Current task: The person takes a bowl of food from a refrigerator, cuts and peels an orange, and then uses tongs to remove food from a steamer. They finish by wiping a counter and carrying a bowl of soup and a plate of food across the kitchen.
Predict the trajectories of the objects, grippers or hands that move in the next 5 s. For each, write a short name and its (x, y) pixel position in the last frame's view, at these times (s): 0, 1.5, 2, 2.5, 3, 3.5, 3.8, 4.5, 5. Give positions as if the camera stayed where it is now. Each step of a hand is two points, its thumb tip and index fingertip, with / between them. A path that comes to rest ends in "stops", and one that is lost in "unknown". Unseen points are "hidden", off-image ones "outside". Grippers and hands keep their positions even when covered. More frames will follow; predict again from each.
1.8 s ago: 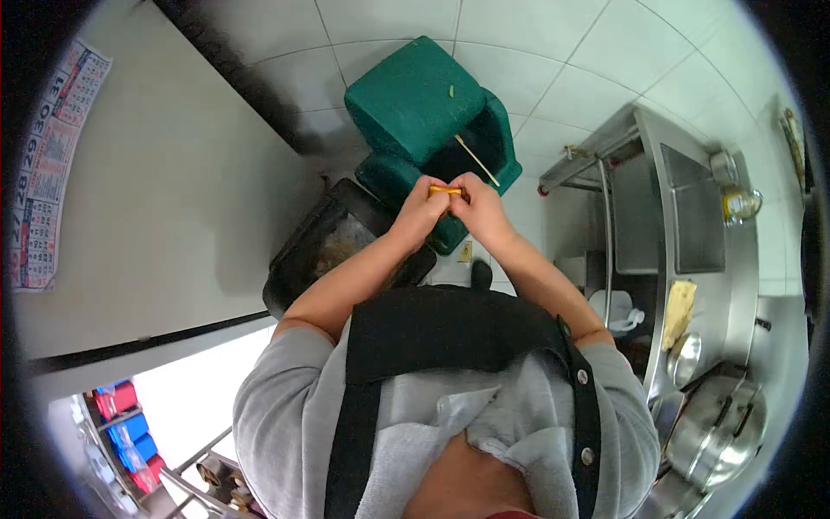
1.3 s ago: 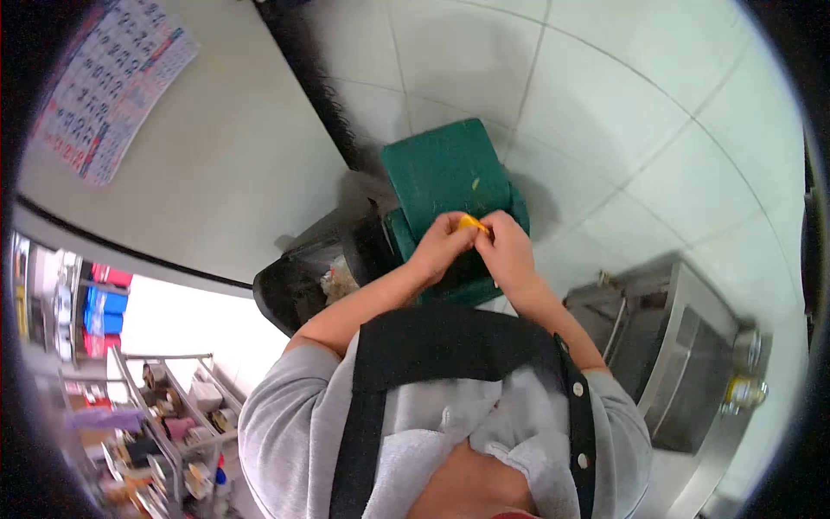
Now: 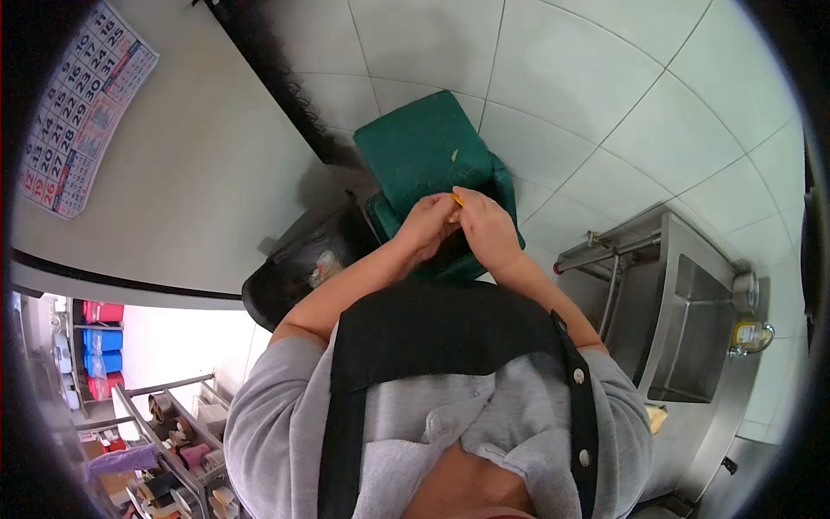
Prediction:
orange wedge: (455, 205) (445, 206) (445, 222) (455, 228) (459, 224) (465, 229) (465, 228) (467, 238) (460, 236)
left hand: (457, 201)/(468, 201) (446, 207)/(454, 201) (448, 227)/(456, 222) (450, 231)/(456, 217) (449, 227)/(456, 214) (453, 235)/(459, 216) (464, 242)/(459, 225) (470, 237)/(463, 223) (462, 230)/(460, 220)
right hand: (467, 210)/(460, 189) (512, 195)/(508, 188) (466, 220)/(461, 206) (474, 220)/(464, 214) (470, 229)/(468, 219) (475, 232)/(475, 215) (471, 233)/(470, 217) (472, 227)/(468, 221) (466, 224)/(469, 219)

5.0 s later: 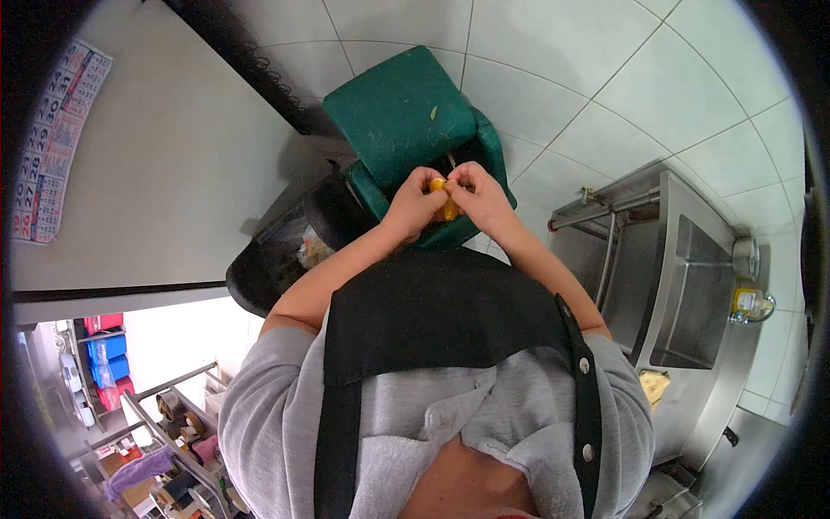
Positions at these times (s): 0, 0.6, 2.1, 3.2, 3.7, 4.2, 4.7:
orange wedge: (444, 199) (447, 191) (438, 182) (437, 194) (441, 195) (437, 201) (433, 204)
peeled orange segment: hidden hidden (492, 198) hidden hidden hidden (460, 191)
left hand: (445, 193)/(443, 181) (443, 187)/(439, 175) (430, 178)/(433, 169) (443, 195)/(441, 179) (445, 189)/(447, 171) (439, 193)/(442, 178) (441, 200)/(441, 180)
right hand: (450, 185)/(453, 180) (459, 181)/(458, 172) (480, 177)/(478, 166) (461, 185)/(460, 176) (455, 196)/(460, 195) (452, 186)/(456, 181) (449, 189)/(455, 185)

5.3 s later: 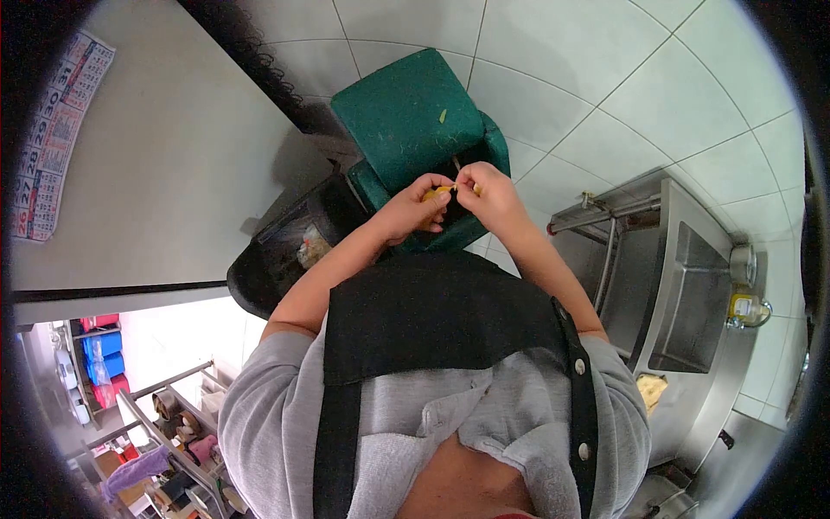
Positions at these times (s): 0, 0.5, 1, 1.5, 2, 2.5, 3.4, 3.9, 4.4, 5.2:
orange wedge: (437, 196) (437, 203) (522, 401) (566, 443) hidden hidden hidden hidden hidden hidden
peeled orange segment: (477, 189) hidden hidden hidden hidden (461, 176) (445, 172) (444, 181) (452, 190) (455, 195)
left hand: (446, 192)/(451, 191) (441, 197)/(454, 182) (464, 363)/(536, 344) (511, 452)/(624, 387) (484, 152)/(475, 99) (461, 192)/(447, 174) (454, 180)/(450, 161) (450, 188)/(453, 168) (455, 200)/(460, 176) (451, 201)/(462, 173)
right hand: (461, 188)/(466, 183) (470, 183)/(473, 173) (462, 208)/(462, 199) (463, 183)/(465, 180) (467, 164)/(460, 167) (468, 156)/(458, 155) (461, 179)/(462, 180) (475, 179)/(475, 176) (463, 189)/(461, 183) (463, 190)/(462, 189)

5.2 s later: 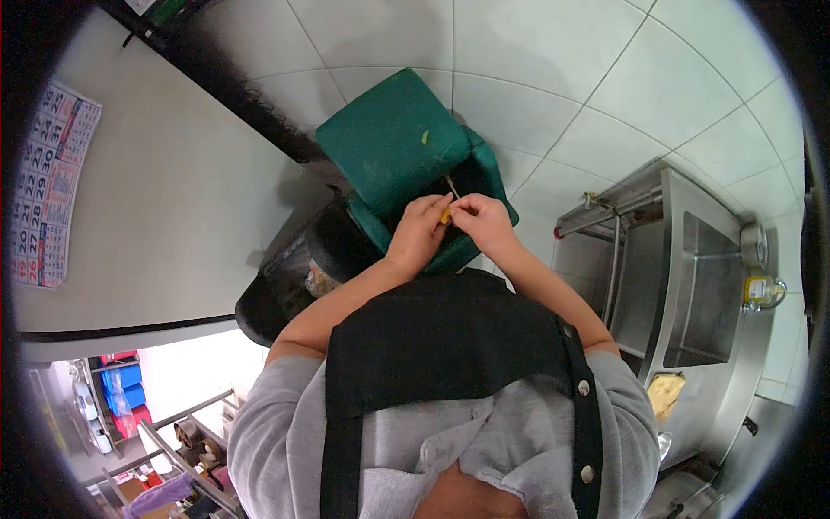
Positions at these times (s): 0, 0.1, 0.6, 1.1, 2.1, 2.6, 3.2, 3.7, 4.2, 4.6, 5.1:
peeled orange segment: (445, 217) (445, 217) (427, 206) (437, 210) (638, 468) (677, 510) hidden hidden hidden hidden hidden
left hand: (442, 223)/(450, 195) (441, 223)/(450, 195) (437, 209)/(436, 193) (423, 200)/(435, 199) (634, 450)/(638, 387) outside/(682, 488) (663, 331)/(643, 300) (441, 229)/(444, 199) (447, 234)/(459, 197) (461, 210)/(439, 163) (420, 197)/(462, 161)
right hand: (452, 211)/(452, 210) (452, 213)/(454, 211) (465, 209)/(467, 206) (469, 205)/(467, 201) (466, 259)/(463, 253) (487, 270)/(482, 259) (479, 237)/(480, 229) (461, 225)/(454, 207) (459, 227)/(453, 191) (521, 172)/(509, 169) (449, 253)/(491, 191)

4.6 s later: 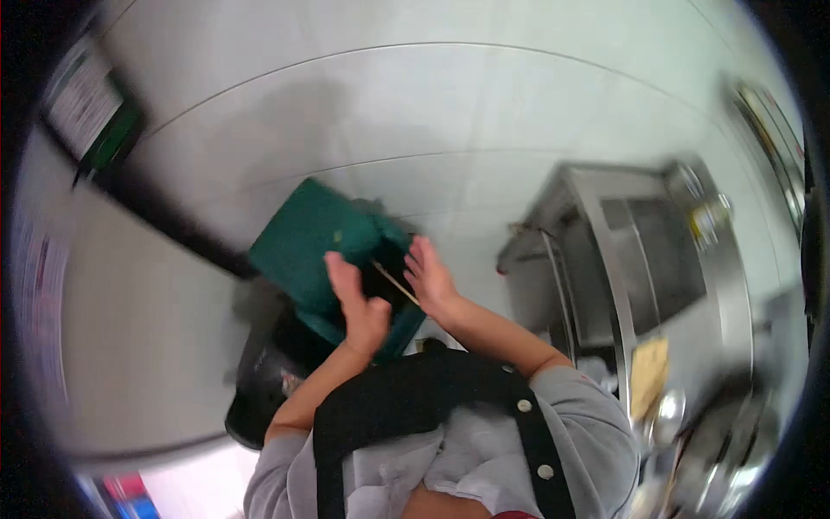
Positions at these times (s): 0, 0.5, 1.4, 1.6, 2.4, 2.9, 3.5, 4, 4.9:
left hand: (379, 293)/(350, 260) (334, 297)/(364, 255) (670, 386)/(687, 370) (671, 367)/(690, 356) unknown
right hand: (425, 241)/(418, 240) (368, 333)/(385, 275) (650, 370)/(662, 366) (666, 396)/(666, 387) (733, 394)/(742, 379) unknown

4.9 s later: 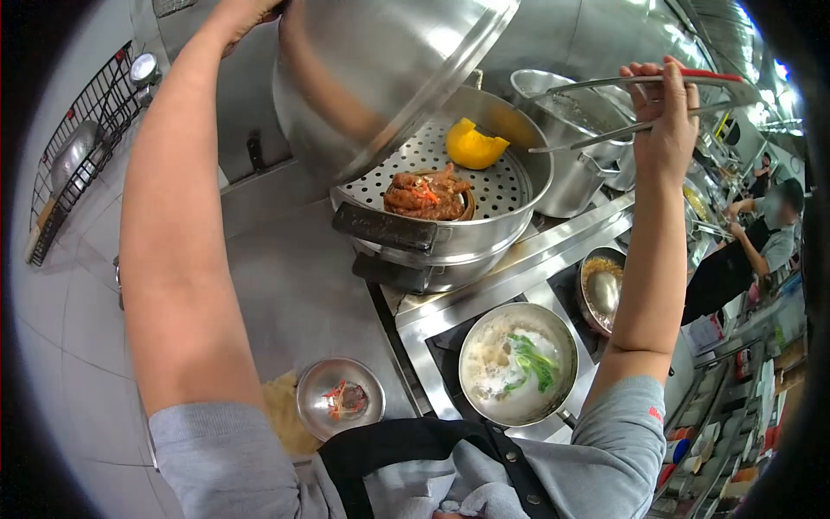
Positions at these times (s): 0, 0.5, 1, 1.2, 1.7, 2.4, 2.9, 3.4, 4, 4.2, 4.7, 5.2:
metal tongs with red grips: (648, 104) (560, 89) (591, 79) (580, 85) (529, 86) (588, 67) (532, 46) (506, 64) (476, 87) (485, 80) (548, 51) (519, 114)
domed steel steamer lid: (383, 71) (373, 75) (364, 77) (371, 72) (362, 73) (375, 64) (379, 60) (381, 67) (374, 75) (373, 78) (386, 68) (389, 67)
yellow squash piece: (475, 147) (475, 147) (475, 147) (475, 147) (474, 143) (473, 145) (473, 145) (473, 145) (481, 164) (485, 169) stops
left hand: outside outside outside outside (252, 0)/outside outside outside (243, 6)/outside (241, 7)/outside (240, 6)/outside outside (255, 1)/outside
right hand: (670, 71)/(661, 64) (548, 68)/(546, 65) (582, 52)/(577, 45) (572, 60)/(567, 53) (519, 63)/(520, 66) (593, 38)/(591, 35) (524, 23)/(521, 20) (445, 35)/(451, 43) (455, 35)/(462, 47) (464, 38)/(470, 50) (541, 22)/(557, 17) (510, 74)/(542, 66)

